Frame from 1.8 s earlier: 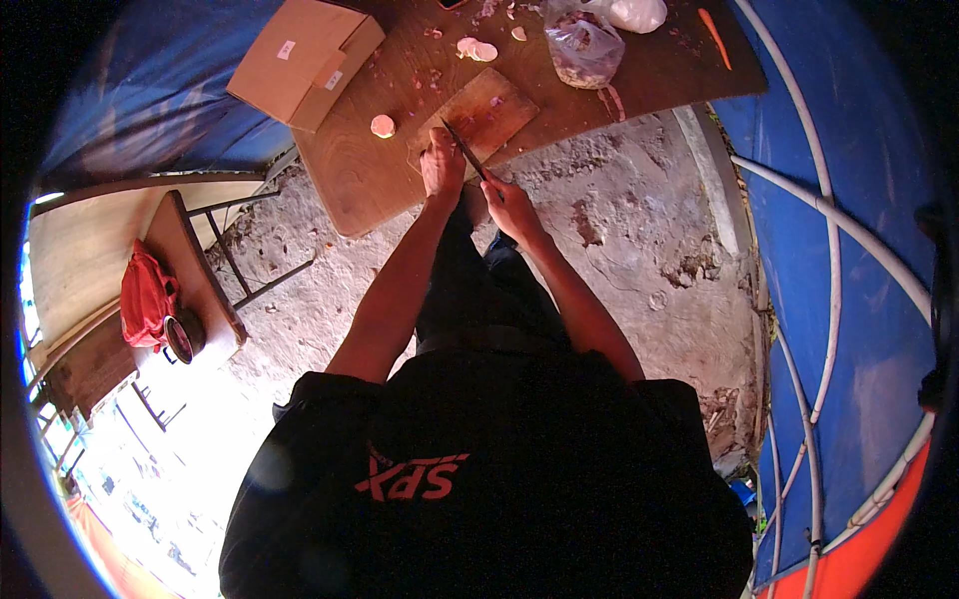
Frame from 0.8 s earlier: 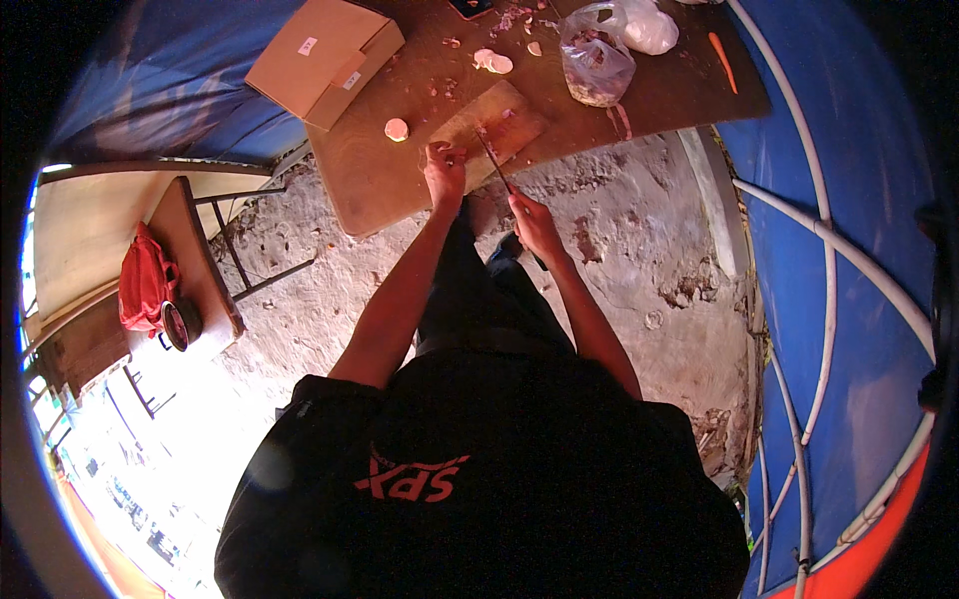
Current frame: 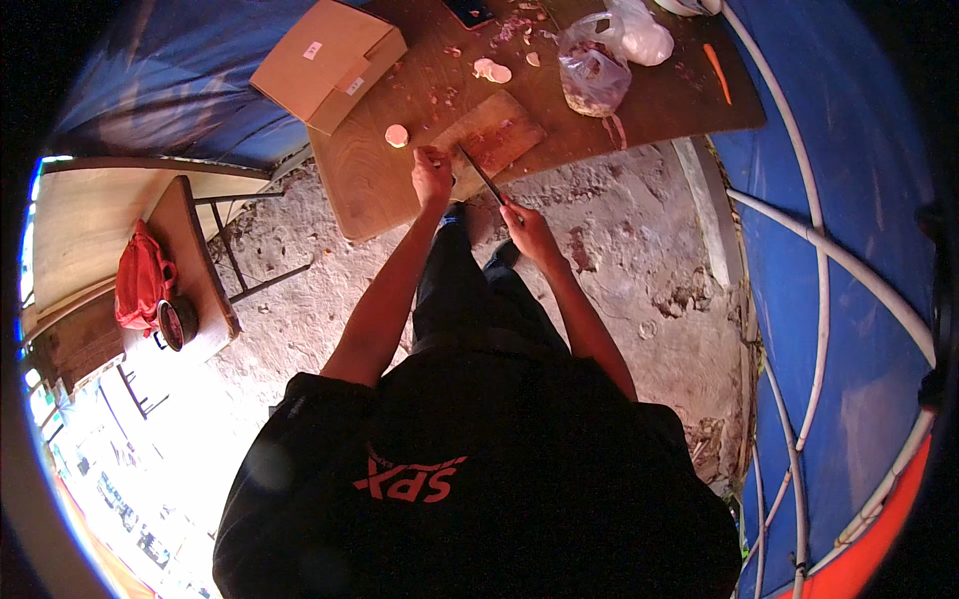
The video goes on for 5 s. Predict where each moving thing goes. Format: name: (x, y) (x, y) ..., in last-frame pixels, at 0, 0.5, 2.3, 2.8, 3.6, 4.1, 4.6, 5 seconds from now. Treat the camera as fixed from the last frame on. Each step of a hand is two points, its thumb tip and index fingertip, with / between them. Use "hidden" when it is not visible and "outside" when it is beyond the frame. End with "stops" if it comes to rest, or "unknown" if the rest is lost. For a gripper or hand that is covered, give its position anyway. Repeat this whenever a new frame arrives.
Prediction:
kitchen knife: (484, 177) (531, 192) (492, 199) (486, 194) (481, 188) (481, 191) (486, 199) (480, 189)
small purple shallot: (436, 160) hidden (460, 165) stops
left hand: (446, 154)/(435, 150) (489, 129)/(483, 117) (463, 166)/(454, 152) (458, 157)/(455, 154) stops
right hand: (503, 206)/(503, 194) (544, 235)/(543, 222) (507, 236)/(505, 222) (498, 224)/(499, 210) (491, 215)/(490, 204) stops

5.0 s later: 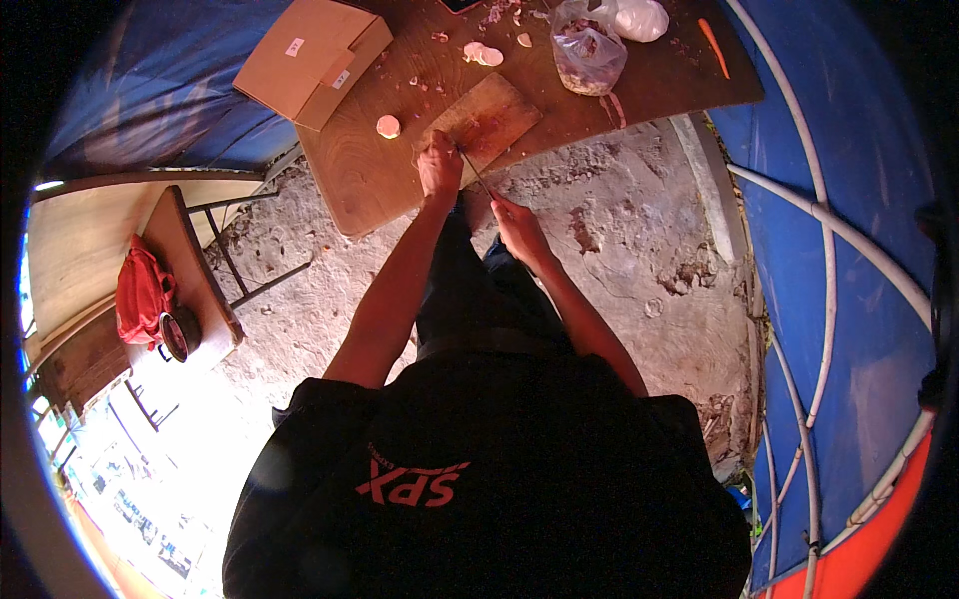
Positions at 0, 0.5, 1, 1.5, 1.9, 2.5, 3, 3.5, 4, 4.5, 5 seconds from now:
kitchen knife: (478, 175) (481, 174) (476, 174) (478, 180) (477, 178) (479, 180) (480, 181) (499, 143) (488, 190) (486, 184) (496, 157)
left hand: (450, 141)/(445, 137) (452, 150)/(446, 145) (454, 147)/(445, 142) (453, 148)/(443, 141) (452, 148)/(443, 142) (451, 147)/(441, 143) (448, 147)/(440, 143) (462, 138)/(461, 135) (498, 119)/(496, 101) (478, 108)/(470, 94) (464, 145)/(454, 129)
right hand: (494, 202)/(493, 189) (493, 201)/(491, 189) (491, 199)/(489, 185) (492, 201)/(488, 193) (494, 205)/(491, 193) (493, 204)/(489, 196) (500, 210)/(498, 195) (516, 179)/(514, 164) (510, 221)/(508, 210) (506, 215)/(506, 208) (513, 195)/(513, 182)

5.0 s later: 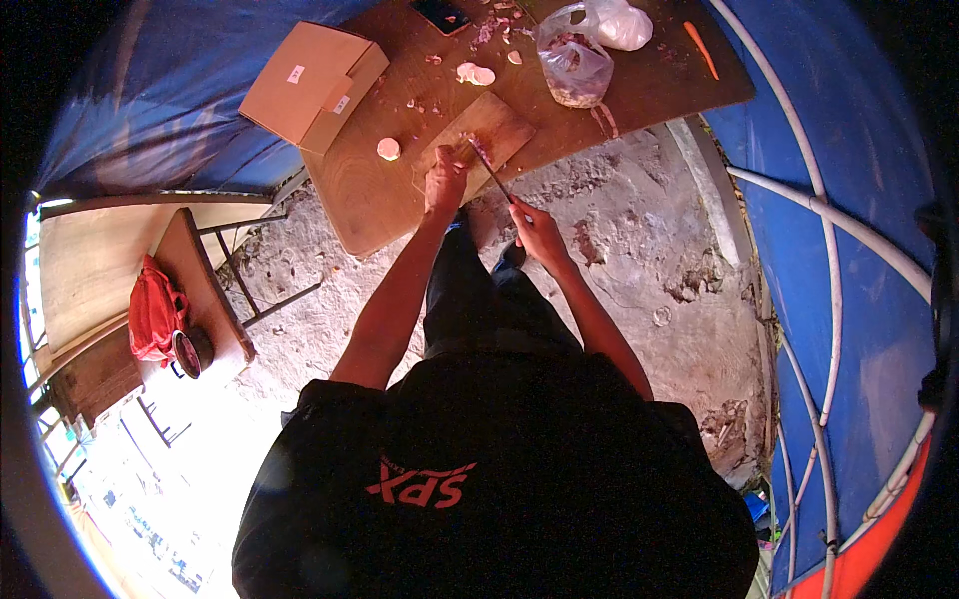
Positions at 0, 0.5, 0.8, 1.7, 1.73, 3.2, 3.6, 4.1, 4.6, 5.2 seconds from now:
kitchen knife: (493, 174) (485, 193) (486, 194) (483, 190) (483, 190) (476, 190) (476, 182) (467, 180) (481, 186) (487, 174)
left hand: (462, 163)/(451, 149) (457, 164)/(449, 156) (457, 162)/(449, 158) (453, 159)/(449, 157) (453, 160)/(449, 158) (453, 170)/(446, 162) (456, 169)/(446, 163) (446, 168)/(440, 164) (442, 158)/(438, 153) (454, 143)/(444, 131)
right hand: (510, 209)/(511, 198) (504, 219)/(501, 207) (503, 223)/(503, 211) (497, 215)/(498, 206) (495, 214)/(496, 205) (487, 212)/(489, 199) (489, 195)/(483, 197) (482, 205)/(480, 195) (500, 210)/(496, 200) (505, 199)/(507, 193)

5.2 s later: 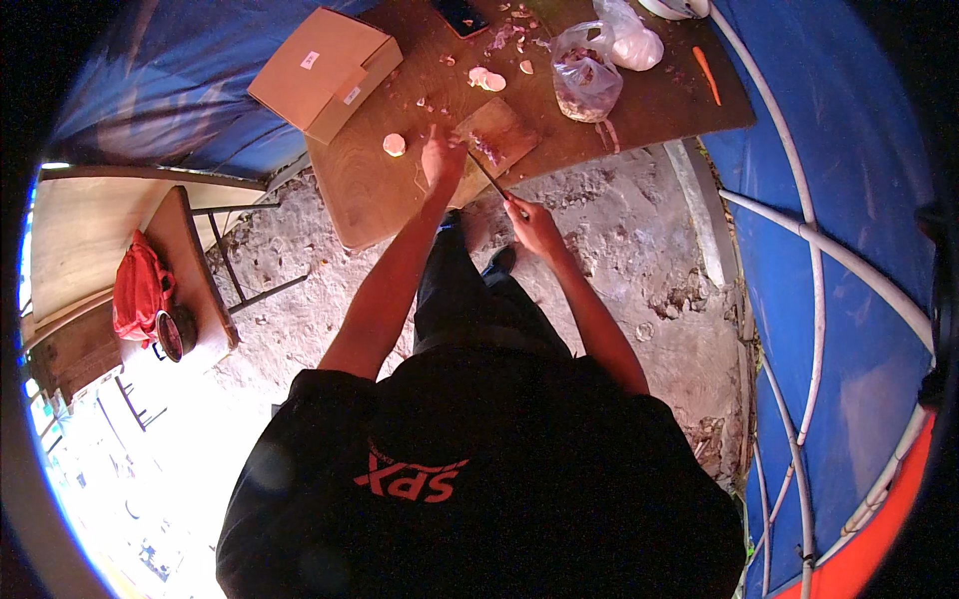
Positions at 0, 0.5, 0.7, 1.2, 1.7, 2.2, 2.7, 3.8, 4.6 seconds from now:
kitchen knife: (490, 178) (494, 212) (493, 201) (496, 202) (484, 195) (481, 187) stops
left hand: (460, 145)/(451, 132) (508, 125)/(505, 110) (485, 123)/(478, 113) (459, 163)/(454, 162) (456, 165)/(454, 164) (454, 163)/(453, 162) (454, 162)/(454, 163) (460, 170)/(451, 162) (449, 173)/(439, 165)
right hand: (506, 204)/(507, 198) (510, 241)/(507, 235) (511, 232)/(510, 227) (508, 227)/(505, 220) (500, 224)/(500, 214) (491, 213)/(492, 202) (493, 217)/(496, 207) (487, 203)/(482, 201) (494, 212)/(492, 201)

